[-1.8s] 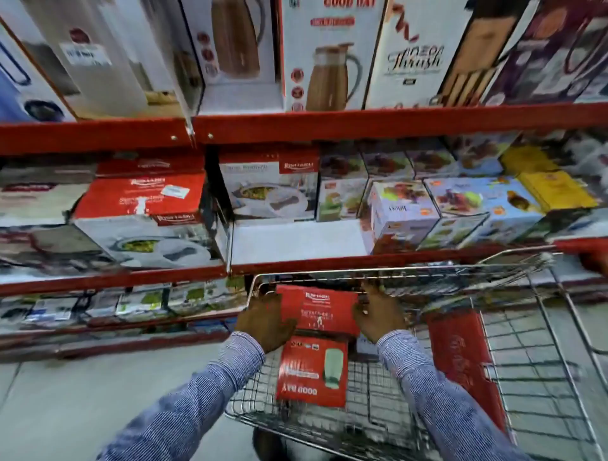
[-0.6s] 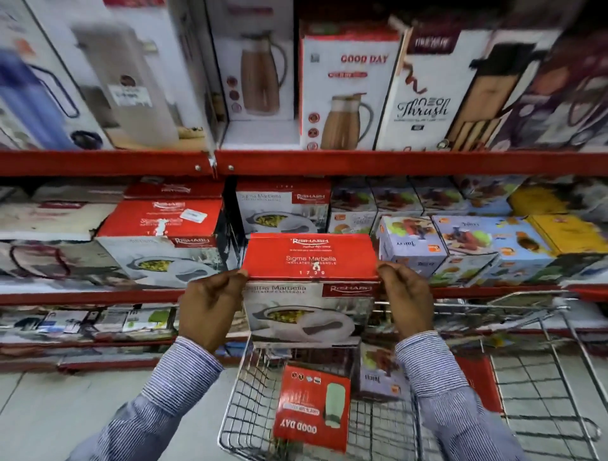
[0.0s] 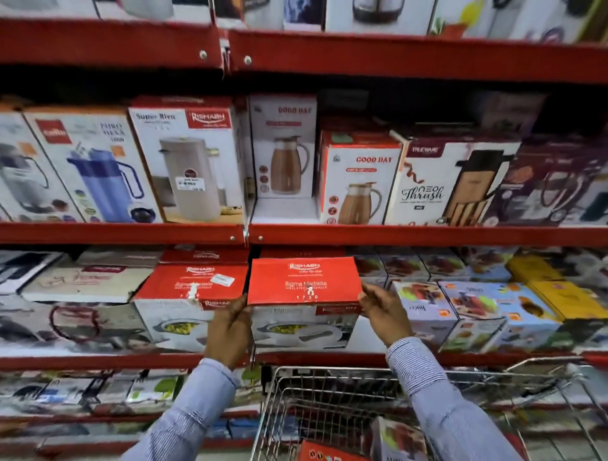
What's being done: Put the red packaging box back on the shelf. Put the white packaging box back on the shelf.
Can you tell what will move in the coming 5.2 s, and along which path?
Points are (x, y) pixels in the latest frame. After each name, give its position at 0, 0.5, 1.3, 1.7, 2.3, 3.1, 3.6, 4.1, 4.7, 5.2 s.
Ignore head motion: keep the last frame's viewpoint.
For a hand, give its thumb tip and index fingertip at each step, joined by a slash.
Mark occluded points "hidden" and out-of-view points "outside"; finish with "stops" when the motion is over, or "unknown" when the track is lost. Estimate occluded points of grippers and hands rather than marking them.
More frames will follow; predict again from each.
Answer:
small white juicer box: (397, 442) (397, 442) (397, 442) (397, 442) (414, 440) (394, 352) (380, 333) (383, 314) (377, 314) (374, 310)
left hand: (247, 310)/(255, 299) (265, 318)/(250, 305) (360, 406)/(351, 361) (408, 455)/(387, 433) (421, 421)/(410, 435) (378, 350)/(371, 345) (365, 344)/(357, 321) (367, 329)/(358, 302) (360, 325)/(357, 308) (368, 335)/(359, 310)
right hand: (359, 297)/(357, 288) (348, 299)/(344, 290) (414, 405)/(417, 360) outside/(442, 446) (436, 438)/(427, 438) (421, 335)/(423, 340) (409, 339)/(408, 324) (413, 324)/(410, 309) (408, 319)/(404, 304) (404, 331)/(401, 301)

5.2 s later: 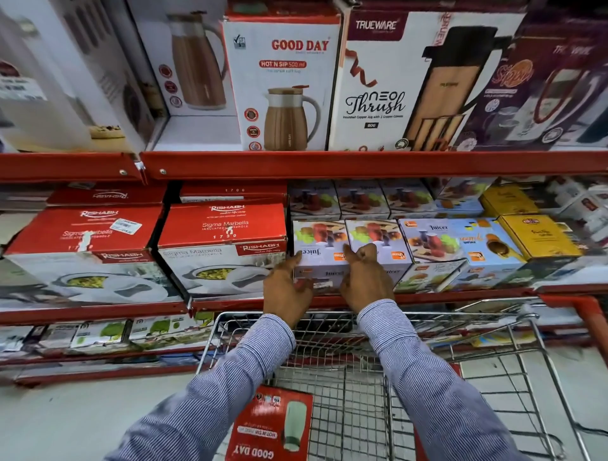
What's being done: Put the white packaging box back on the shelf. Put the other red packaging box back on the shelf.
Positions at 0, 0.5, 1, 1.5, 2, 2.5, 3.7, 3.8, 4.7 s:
red and white Good Day flask box: (271, 425) (271, 425) (272, 410) (246, 364) outside outside (127, 33) (133, 32) (148, 48)
left hand: (306, 282)/(300, 255) (270, 377)/(251, 358) (267, 396)/(255, 402) (208, 322)/(205, 304) outside outside outside outside (106, 81)/(93, 64)
right hand: (348, 277)/(349, 243) (336, 368)/(334, 348) (310, 406)/(297, 423) (309, 317)/(303, 321) outside/(194, 95) outside outside outside outside/(211, 7)

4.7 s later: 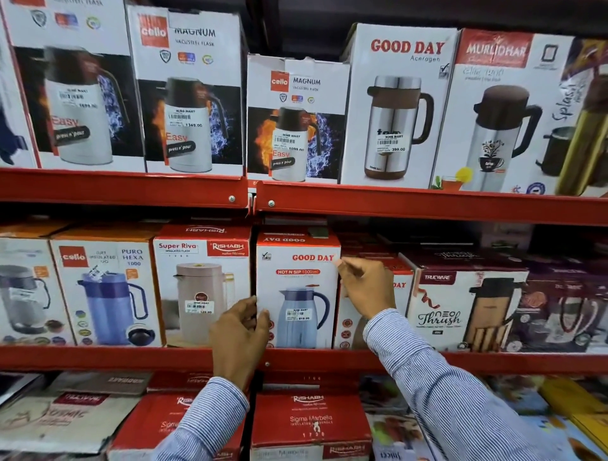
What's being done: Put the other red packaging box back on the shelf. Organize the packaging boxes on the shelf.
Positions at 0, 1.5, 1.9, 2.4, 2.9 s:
red Rishabh casserole box: (310, 430) (309, 451) stops
small white juicer box: (397, 442) (397, 442) (397, 442) (397, 442) outside
left hand: (266, 308)/(255, 294) (271, 458)/outside (270, 460)/outside outside outside
right hand: (340, 260)/(338, 269) (370, 444)/(357, 441) (382, 457)/(374, 440) (408, 456)/(391, 435) outside/(402, 413)

